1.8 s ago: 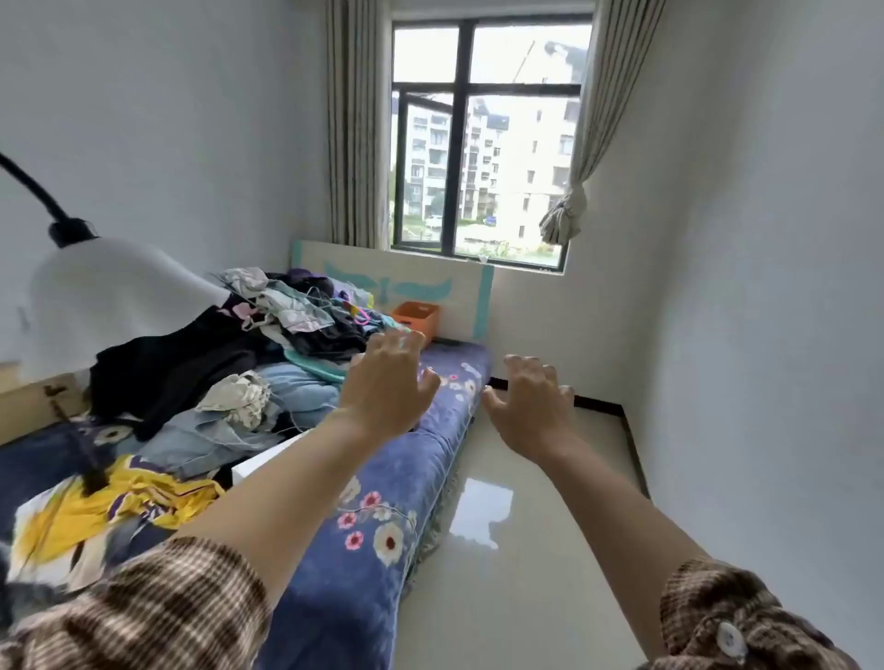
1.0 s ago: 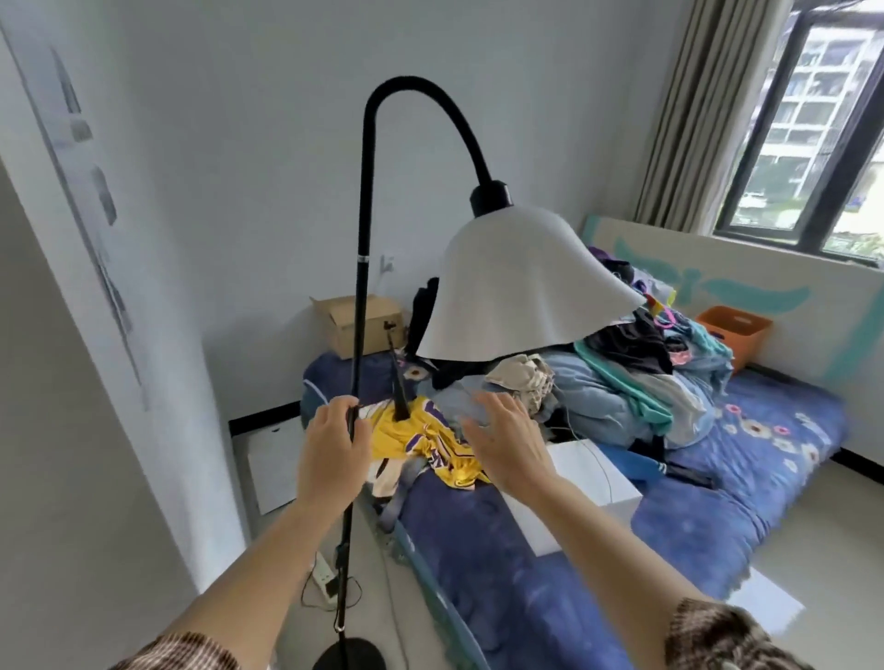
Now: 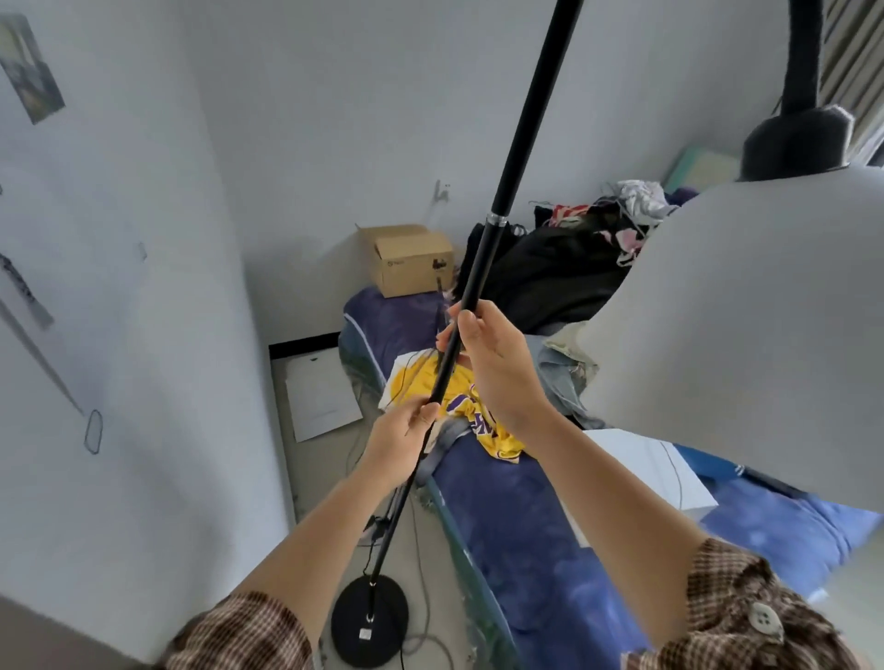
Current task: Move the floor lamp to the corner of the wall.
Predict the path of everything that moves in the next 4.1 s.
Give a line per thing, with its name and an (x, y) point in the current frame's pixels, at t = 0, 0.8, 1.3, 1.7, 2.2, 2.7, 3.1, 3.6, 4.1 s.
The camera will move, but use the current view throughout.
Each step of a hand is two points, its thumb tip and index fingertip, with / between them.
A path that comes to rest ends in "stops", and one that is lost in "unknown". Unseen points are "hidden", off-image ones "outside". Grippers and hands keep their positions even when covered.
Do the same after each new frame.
black floor lamp with white shade: (449, 362) (606, 395) outside outside hidden outside outside outside outside
left hand: (435, 403)/(442, 411) (609, 456)/(601, 465) outside outside unknown
right hand: (463, 314)/(446, 319) (705, 313)/(676, 325) outside unknown

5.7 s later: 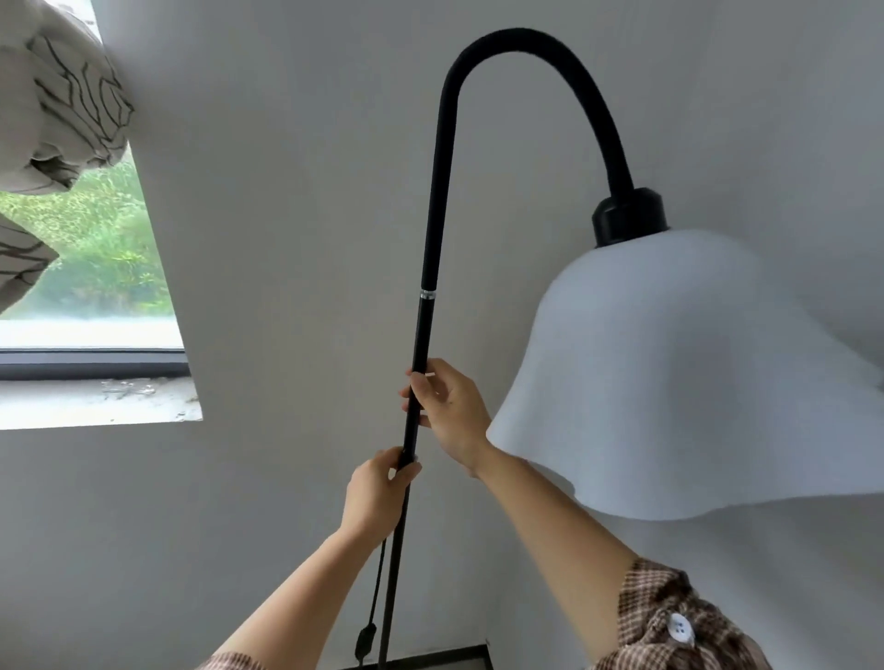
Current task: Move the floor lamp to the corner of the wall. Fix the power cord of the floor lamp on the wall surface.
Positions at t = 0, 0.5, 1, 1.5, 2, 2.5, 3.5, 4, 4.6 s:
black floor lamp with white shade: (410, 435) (439, 423) (466, 412) (474, 416) (471, 419) (450, 435) (470, 448) stops
black power cord with switch: (366, 638) (366, 638) (366, 638) (366, 638) (366, 638) (366, 638) (366, 638) (440, 631) (440, 599)

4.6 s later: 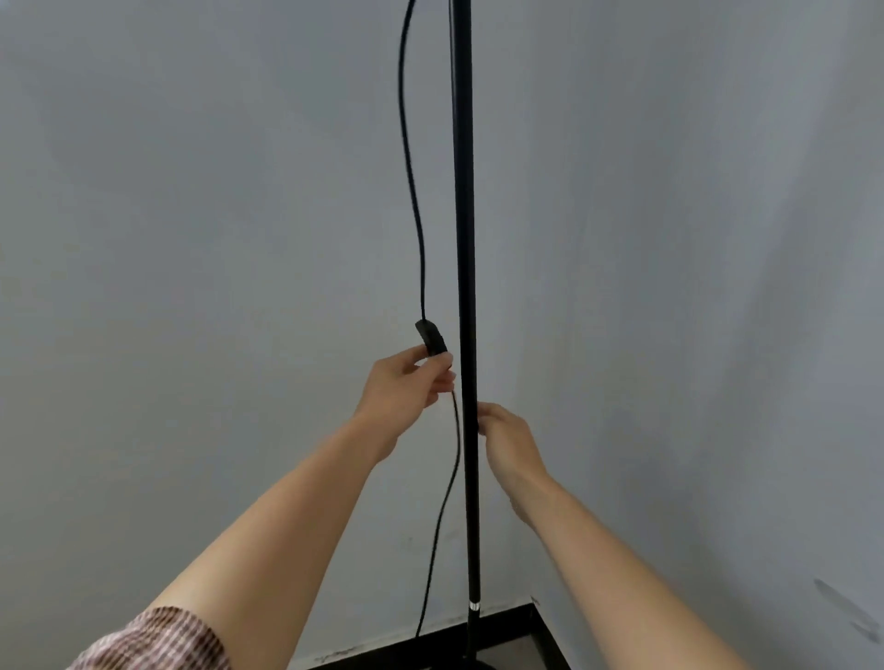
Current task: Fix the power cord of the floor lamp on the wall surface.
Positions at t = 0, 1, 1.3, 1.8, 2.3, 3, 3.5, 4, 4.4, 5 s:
black power cord with switch: (450, 387) (797, 570) outside outside (880, 655) (867, 630) (855, 612) outside outside outside
left hand: (447, 357)/(452, 358) outside (568, 649)/outside (678, 616)/(690, 629) (812, 605)/(834, 629) (794, 590)/(790, 589) (805, 582)/(795, 579) (841, 602)/(828, 601) (852, 607)/(848, 615) outside
right hand: (476, 417)/(453, 413) (725, 493)/(712, 509) outside outside outside outside outside outside outside outside

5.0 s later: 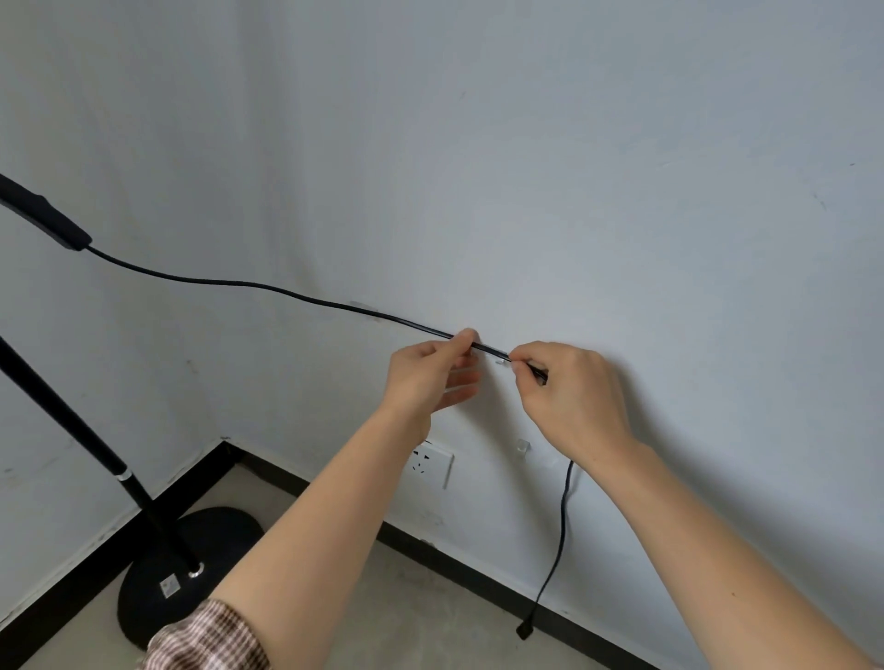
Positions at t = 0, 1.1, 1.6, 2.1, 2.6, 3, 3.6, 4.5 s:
black power cord with switch: (407, 323) (413, 332) (404, 331) (384, 335) (384, 327) (385, 316) (391, 321) (402, 323)
left hand: (475, 329)/(475, 351) (473, 345)/(479, 354) (399, 320)/(399, 329) (359, 328)/(364, 331) (353, 312)/(355, 319) (355, 303)/(352, 306) (366, 311)/(361, 312) (351, 302)/(347, 309)
right hand: (520, 359)/(507, 365) (526, 359)/(529, 368) (523, 366)/(507, 361) (530, 372)/(505, 357) (531, 373)/(507, 356) (528, 372)/(506, 356) (527, 369)/(509, 359) (523, 384)/(538, 400)

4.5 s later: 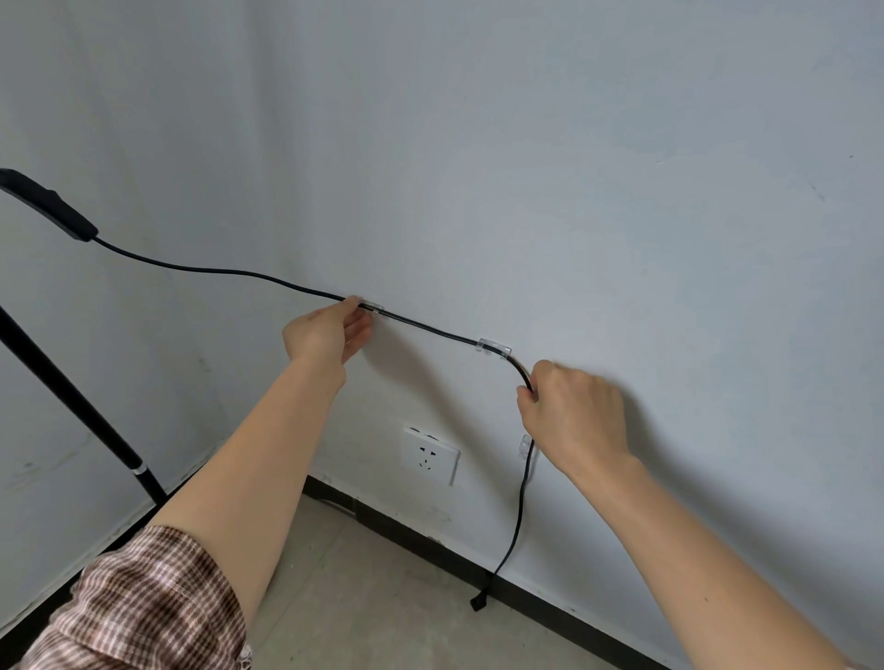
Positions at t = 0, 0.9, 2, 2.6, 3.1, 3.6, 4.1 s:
black power cord with switch: (407, 321) (430, 327) (498, 335) (501, 339) stops
left hand: (358, 300)/(354, 307) (465, 417)/(473, 417) (537, 481)/(529, 488) (534, 475)/(535, 481) (529, 465)/(528, 468) (530, 462)/(529, 474) (518, 486)/(519, 490)
right hand: (527, 380)/(542, 396) (549, 426)/(547, 432) (538, 419)/(549, 427) (525, 423)/(544, 444) (506, 425)/(518, 424) (523, 420)/(528, 416) (527, 429)/(535, 443)

